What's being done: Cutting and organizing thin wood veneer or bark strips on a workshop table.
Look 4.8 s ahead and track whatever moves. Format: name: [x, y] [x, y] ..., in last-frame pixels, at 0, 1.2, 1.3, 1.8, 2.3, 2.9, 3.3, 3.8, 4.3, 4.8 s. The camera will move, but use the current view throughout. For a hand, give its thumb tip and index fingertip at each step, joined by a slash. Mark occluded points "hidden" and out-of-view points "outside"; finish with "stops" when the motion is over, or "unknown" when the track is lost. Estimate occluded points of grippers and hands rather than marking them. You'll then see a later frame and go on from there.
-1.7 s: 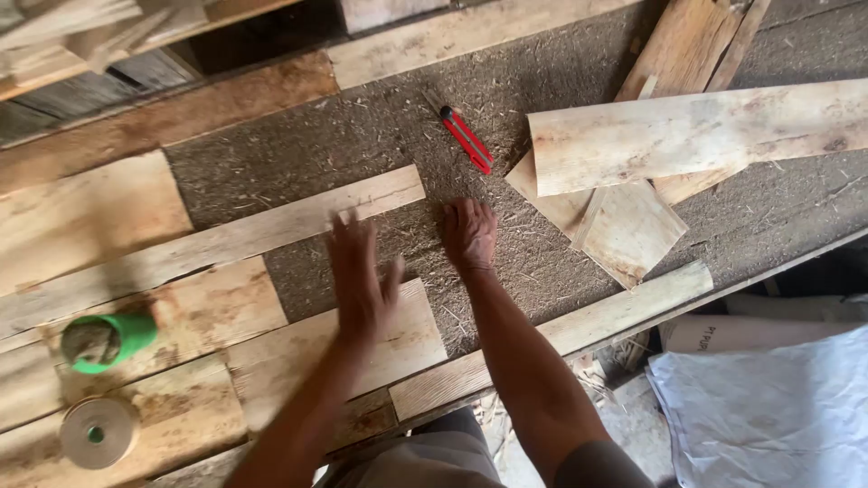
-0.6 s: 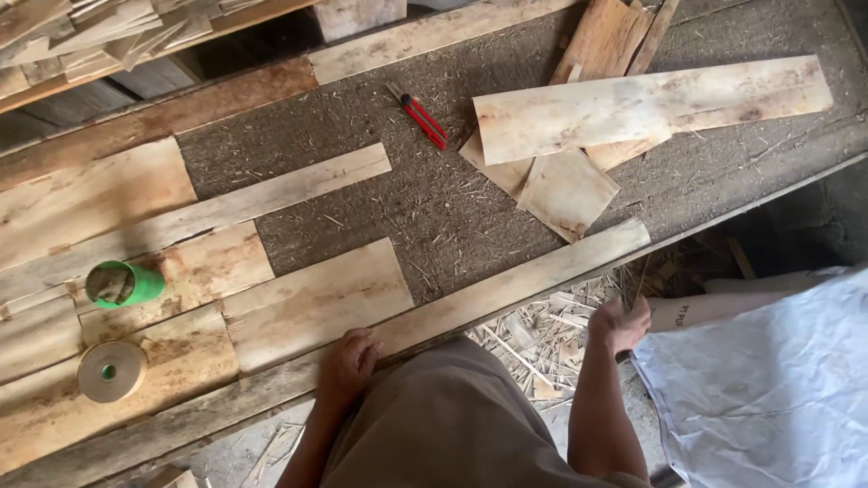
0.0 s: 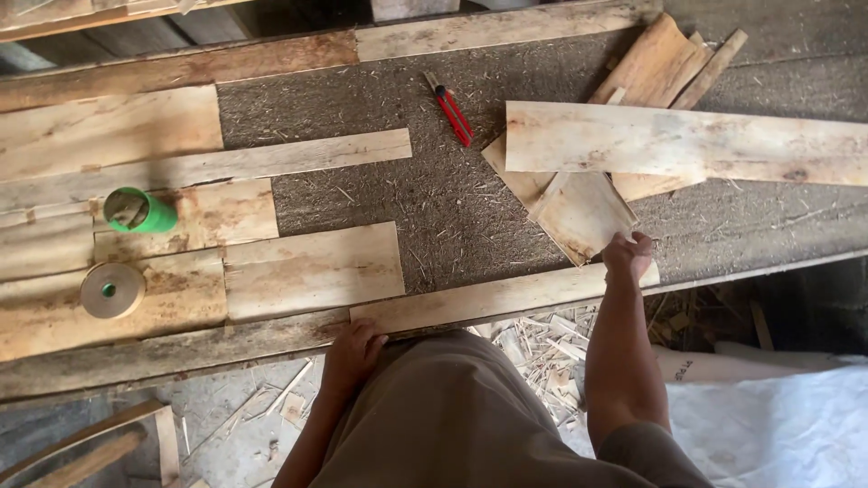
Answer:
short pale veneer sheet: [583, 214] [719, 193] [679, 153] [374, 189] [313, 181] [300, 132] [326, 133] [407, 213] [740, 231] [734, 238]
left hand: [384, 338]/[375, 332] [384, 326]/[379, 323] [389, 315]/[384, 308] [367, 239]/[379, 239] [316, 220]/[314, 216] [305, 164]/[303, 162] [320, 169]/[316, 164] [382, 244]/[382, 243] [374, 286]/[372, 288] [379, 305]/[380, 305]
right hand: [620, 233]/[634, 234] [850, 262]/[824, 286] [779, 251]/[795, 259] [491, 235]/[509, 209] [472, 262]/[482, 237] [463, 302]/[470, 286] [445, 296]/[452, 282] [469, 268]/[469, 262] [671, 261]/[658, 253] [672, 216]/[647, 213]

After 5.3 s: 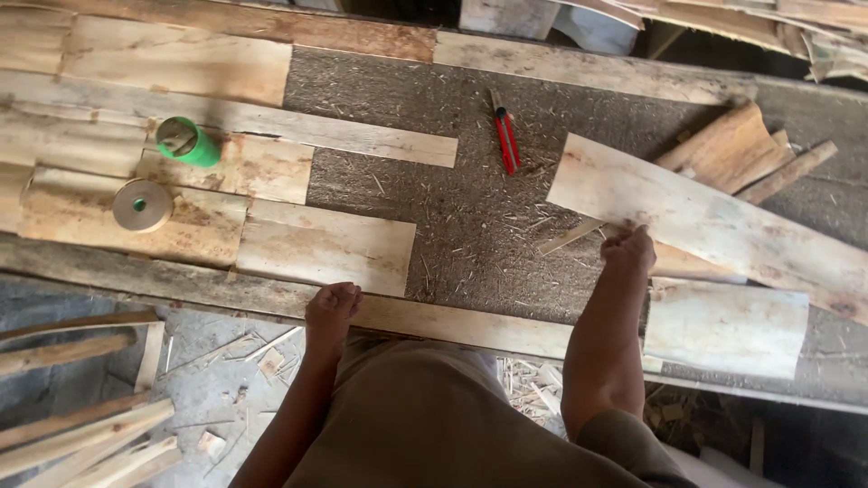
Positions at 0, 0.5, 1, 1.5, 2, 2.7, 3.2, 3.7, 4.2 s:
long wide pale veneer strip: [712, 225] [686, 205] [581, 162] [503, 123] [481, 124] [480, 108] [508, 151] [507, 141] [505, 140]
red utility knife: [505, 137] [505, 137] hidden hidden hidden [553, 192] [565, 196] [564, 190] [564, 186]
left hand: [351, 287]/[353, 286] [388, 254]/[385, 250] [359, 166]/[368, 158] [263, 118]/[274, 115] [254, 111]/[264, 110] [286, 104]/[299, 107] [305, 122]/[302, 124] [308, 112]/[293, 110] [312, 119]/[294, 99]
right hand: [648, 227]/[636, 229] [604, 212]/[608, 218] [468, 190]/[476, 194] [472, 176]/[495, 167] [494, 177]/[502, 172] [522, 162]/[528, 164] [532, 167]/[538, 166] [529, 165]/[532, 165] [527, 163]/[525, 163]

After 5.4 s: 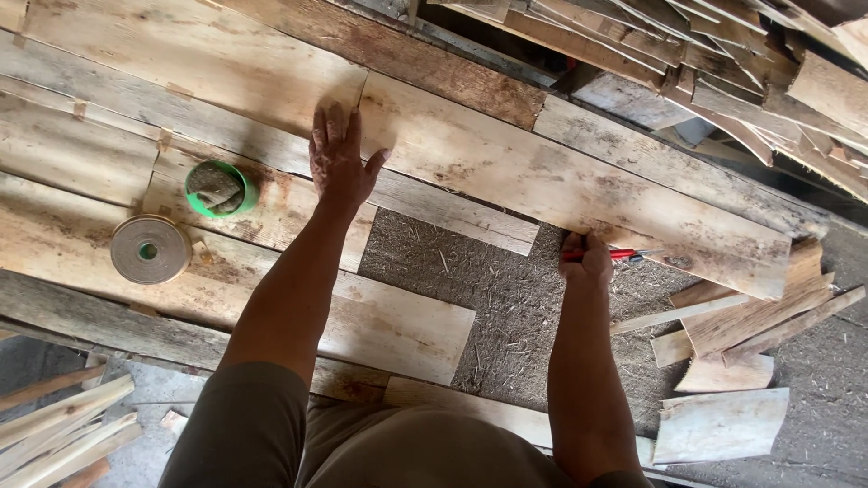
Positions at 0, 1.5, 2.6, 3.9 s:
left hand: [389, 149]/[353, 105] [384, 151]/[351, 104] [339, 126]/[359, 107] [348, 134]/[351, 98]

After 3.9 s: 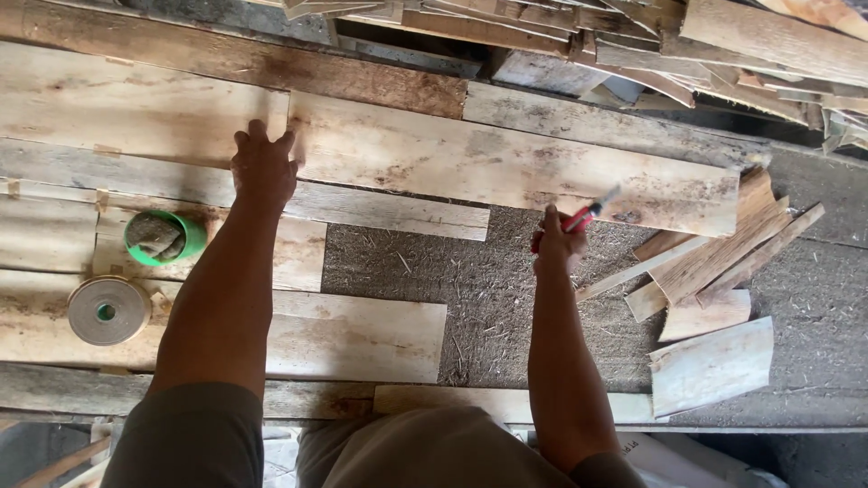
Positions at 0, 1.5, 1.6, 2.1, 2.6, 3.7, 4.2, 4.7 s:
red utility knife: [578, 220] [536, 160] stops
left hand: [296, 168]/[291, 133] [296, 159]/[287, 125] [295, 159]/[286, 122] [350, 142]/[325, 104] [503, 193]/[516, 163] [496, 190]/[507, 166] stops
right hand: [551, 207]/[551, 215] [532, 196]/[546, 151] [529, 200]/[543, 151] [528, 204]/[540, 151] [526, 199]/[540, 152] [533, 194]/[540, 150] [543, 167]/[535, 148] [545, 176]/[534, 151]

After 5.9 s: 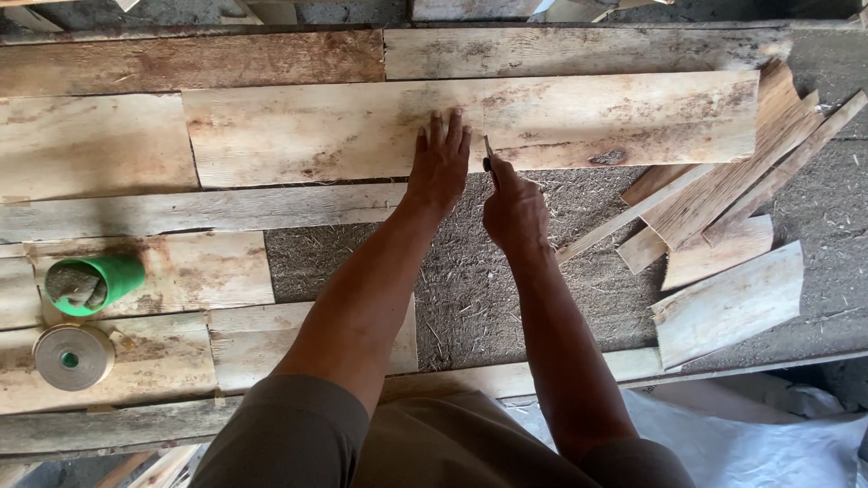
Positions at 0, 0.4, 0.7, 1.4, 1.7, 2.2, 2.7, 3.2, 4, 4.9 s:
red utility knife: [488, 167] [489, 183] [486, 199] [495, 188] [489, 127] [484, 119] [485, 112] [484, 119] [486, 165] [499, 265]
left hand: [447, 164]/[465, 124] [450, 160]/[464, 123] [451, 159]/[464, 123] [461, 154]/[466, 130] [462, 155]/[465, 115] [459, 158]/[463, 126] [467, 131]/[453, 95] [462, 145]/[452, 96] [473, 146]/[462, 107] [452, 149]/[468, 103]
right hand: [505, 186]/[489, 160] [499, 207]/[489, 178] [502, 223]/[489, 195] [507, 201]/[501, 179] [501, 142]/[500, 117] [498, 152]/[494, 110] [499, 127]/[487, 106] [501, 149]/[487, 118] [500, 190]/[489, 164] [499, 280]/[501, 273]

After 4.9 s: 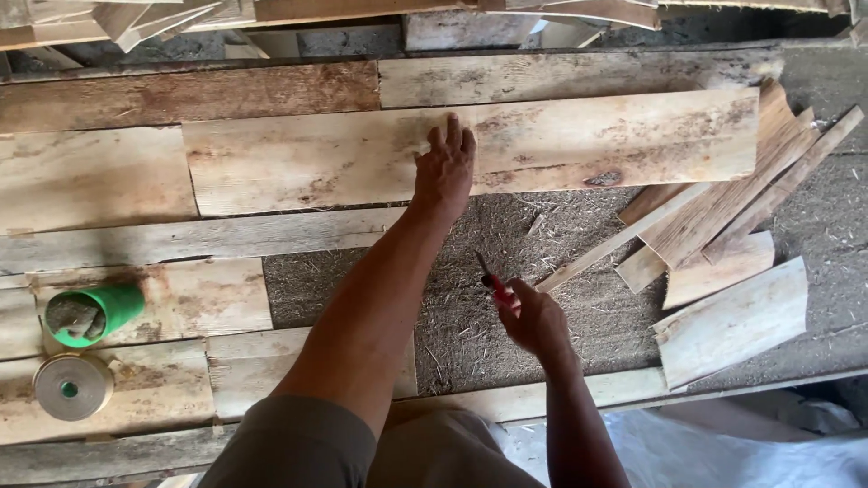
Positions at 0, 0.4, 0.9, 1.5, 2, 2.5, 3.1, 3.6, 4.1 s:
long wide pale veneer strip: [477, 149] [481, 149] [335, 162] [331, 161] [336, 155] [358, 156] stops
knotted pale veneer piece: hidden hidden [717, 111] [677, 193] [762, 267] [768, 277] stops
red utility knife: [496, 287] [513, 305] stops
left hand: [448, 171]/[462, 126] [454, 165]/[479, 128] [459, 167]/[476, 132] [450, 174]/[471, 133] [446, 172]/[459, 141] [431, 188]/[431, 158] [306, 248]/[249, 242] [305, 249]/[251, 242] [297, 246]/[242, 238]
right hand: [499, 300]/[500, 293] [621, 177]/[639, 160] [585, 182]/[597, 155] [664, 224]/[691, 214] [724, 276]/[746, 282] [569, 266]/[587, 252] [452, 245]/[461, 219] [447, 240]/[457, 217] [480, 214]/[484, 205]

